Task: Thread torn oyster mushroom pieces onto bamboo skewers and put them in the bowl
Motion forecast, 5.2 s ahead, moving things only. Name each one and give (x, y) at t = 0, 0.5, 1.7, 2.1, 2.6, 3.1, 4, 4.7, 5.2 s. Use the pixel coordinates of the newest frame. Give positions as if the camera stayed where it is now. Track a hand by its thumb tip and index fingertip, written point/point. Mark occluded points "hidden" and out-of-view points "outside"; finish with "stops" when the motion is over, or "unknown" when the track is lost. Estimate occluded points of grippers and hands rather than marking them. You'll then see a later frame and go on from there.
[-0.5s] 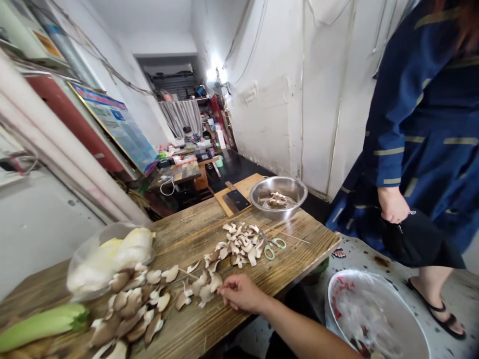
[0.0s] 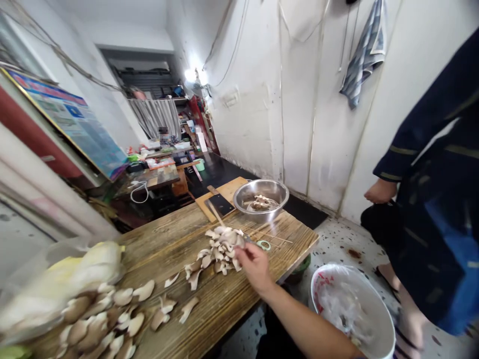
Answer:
bamboo skewer with mushrooms: (228, 237) (249, 231) (214, 244) (235, 231) (234, 233) (226, 245) (228, 244) (227, 246) (219, 255)
oyster mushroom piece: hidden hidden hidden hidden (193, 247) (184, 249) (190, 263) (196, 254) (184, 247)
right hand: (235, 251)/(234, 258) (258, 249)/(254, 249) (229, 256)/(225, 256) (248, 246)/(246, 246) (248, 246)/(246, 246) (240, 254)/(237, 253) (243, 252)/(241, 251) (243, 252)/(241, 251) (237, 260)/(233, 259)

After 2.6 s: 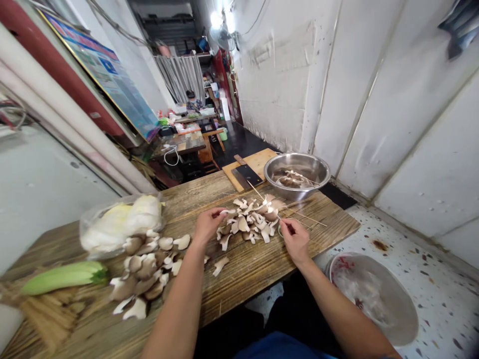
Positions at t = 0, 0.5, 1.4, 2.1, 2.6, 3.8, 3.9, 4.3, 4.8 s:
bamboo skewer with mushrooms: (267, 206) (259, 217) (259, 216) (259, 218) (251, 226) (250, 226) (250, 226) (245, 226) (239, 226)
oyster mushroom piece: (225, 212) (216, 213) (221, 226) (226, 219) (218, 212) (221, 212) (221, 212) (218, 211) (225, 216)
left hand: (228, 213)/(228, 211) (213, 217)/(215, 213) (220, 226)/(223, 224) (225, 222)/(224, 223) (217, 213)/(216, 210) (219, 211)/(219, 212) (218, 211)/(218, 211) (216, 211)/(215, 212) (224, 214)/(222, 216)
right hand: (282, 222)/(279, 222) (273, 229)/(270, 227) (275, 227)/(273, 225) (275, 227)/(273, 225) (270, 233)/(265, 232) (268, 233)/(264, 233) (268, 233)/(263, 234) (264, 232)/(260, 233) (257, 233)/(253, 233)

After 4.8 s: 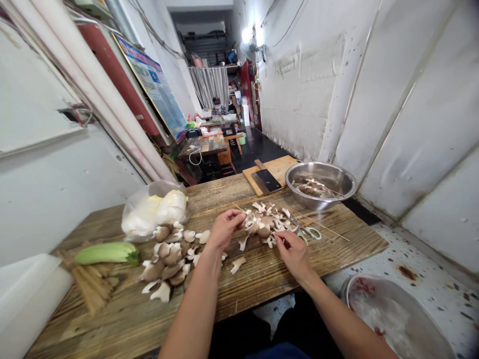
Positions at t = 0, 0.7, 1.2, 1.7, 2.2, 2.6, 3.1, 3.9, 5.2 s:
bamboo skewer with mushrooms: (260, 228) (253, 231) (252, 231) (251, 231) (270, 225) (270, 227) (270, 227) (261, 232) (258, 234)
oyster mushroom piece: hidden hidden hidden hidden (237, 227) (236, 227) (230, 213) (233, 211) (235, 211)
left hand: (247, 215)/(244, 216) (241, 212)/(241, 214) (244, 217)/(242, 221) (244, 217)/(244, 219) (237, 223)/(237, 223) (231, 231)/(236, 227) (230, 213)/(231, 212) stops
right hand: (277, 238)/(272, 237) (267, 239)/(262, 238) (263, 239)/(260, 238) (263, 238)/(258, 239) (282, 234)/(279, 232) (284, 236)/(280, 233) (282, 237)/(277, 234) (274, 243)/(269, 240) (272, 242)/(268, 241)

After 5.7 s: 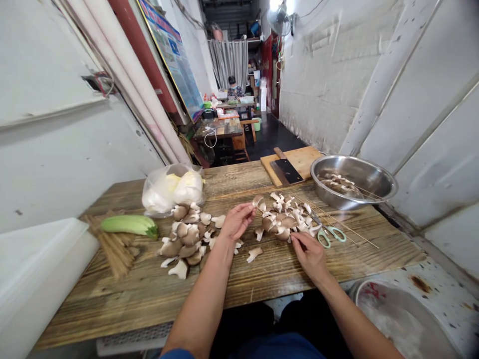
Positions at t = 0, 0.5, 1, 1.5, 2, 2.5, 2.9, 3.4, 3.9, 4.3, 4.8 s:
bamboo skewer with mushrooms: (279, 227) (278, 227) (272, 223) (271, 214) (289, 212) (289, 225) (287, 225) (281, 229) (282, 227) (294, 222) (296, 223)
oyster mushroom piece: (257, 201) (260, 203) (258, 213) hidden hidden hidden hidden hidden hidden hidden hidden
oyster mushroom piece: hidden hidden hidden hidden hidden (240, 222) (243, 225) (257, 202) (249, 205) (241, 216) (241, 216)
left hand: (253, 207)/(252, 206) (256, 209)/(255, 209) (255, 206)/(259, 208) (245, 202)/(245, 201) (267, 239)/(258, 232) (235, 219)/(235, 222) (243, 226)/(242, 226) (255, 205)/(253, 203) (248, 207)/(244, 206) (236, 215)/(236, 216) (237, 219)/(245, 215)
right hand: (294, 239)/(288, 237) (294, 239)/(288, 237) (288, 232)/(282, 230) (286, 223)/(279, 222) (307, 225)/(301, 222) (304, 241)/(300, 236) (304, 242)/(298, 237) (297, 243)/(291, 239) (298, 241)/(293, 236) (310, 238)/(307, 234) (310, 239)/(306, 234)

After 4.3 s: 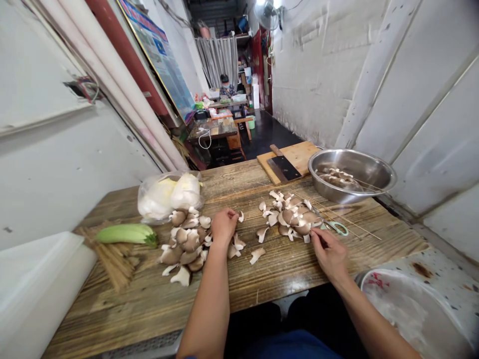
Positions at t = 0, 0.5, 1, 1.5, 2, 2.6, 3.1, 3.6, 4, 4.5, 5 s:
bamboo skewer with mushrooms: (296, 219) (297, 221) (297, 222) (286, 226) (284, 227) (285, 227) (284, 227) (284, 226) (289, 223) (308, 209) (304, 214)
oyster mushroom piece: (241, 216) (242, 217) (241, 221) (257, 206) (256, 205) (257, 205) (261, 207) (264, 209) hidden hidden hidden
left hand: (236, 216)/(236, 217) (237, 220)/(246, 215) (242, 226)/(242, 222) (258, 210)/(258, 206) (255, 208)/(255, 205) (256, 209)/(256, 206) (260, 212)/(260, 208) (262, 211)/(263, 207) (269, 231)/(258, 233) (256, 222)/(256, 223) (269, 217)/(267, 217)
right hand: (313, 235)/(309, 230) (313, 235)/(308, 231) (313, 234)/(308, 232) (304, 240)/(297, 236) (302, 240)/(296, 237) (302, 240)/(296, 236) (303, 240)/(296, 237) (303, 239)/(297, 236) (307, 235)/(301, 232) (322, 232)/(318, 227) (320, 233)/(315, 228)

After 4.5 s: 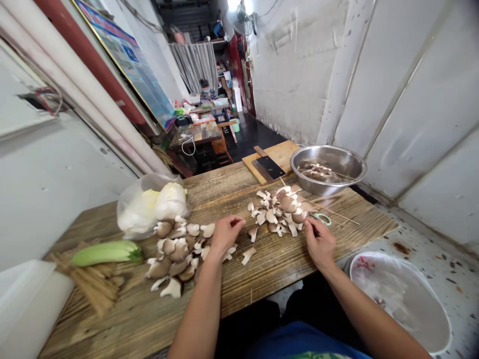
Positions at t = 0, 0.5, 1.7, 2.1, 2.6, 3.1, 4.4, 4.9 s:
bamboo skewer with mushrooms: (292, 204) (288, 210) (267, 224) (268, 224) (268, 225) (267, 224) (249, 220) (249, 221)
oyster mushroom piece: (251, 207) (251, 208) (240, 202) (242, 202) (242, 202) (244, 203) (235, 204) (236, 205)
left hand: (244, 222)/(245, 224) (257, 216)/(255, 216) (240, 208)/(237, 208) (239, 209)/(238, 207) (241, 210)/(239, 208) (242, 211)/(241, 208) (233, 210)/(233, 207) (238, 212)/(237, 204)
right hand: (306, 224)/(303, 220) (304, 225)/(300, 221) (285, 234)/(280, 232) (286, 235)/(280, 233) (285, 235)/(280, 233) (285, 234)/(279, 232) (277, 232)/(271, 232) (277, 233)/(271, 232)

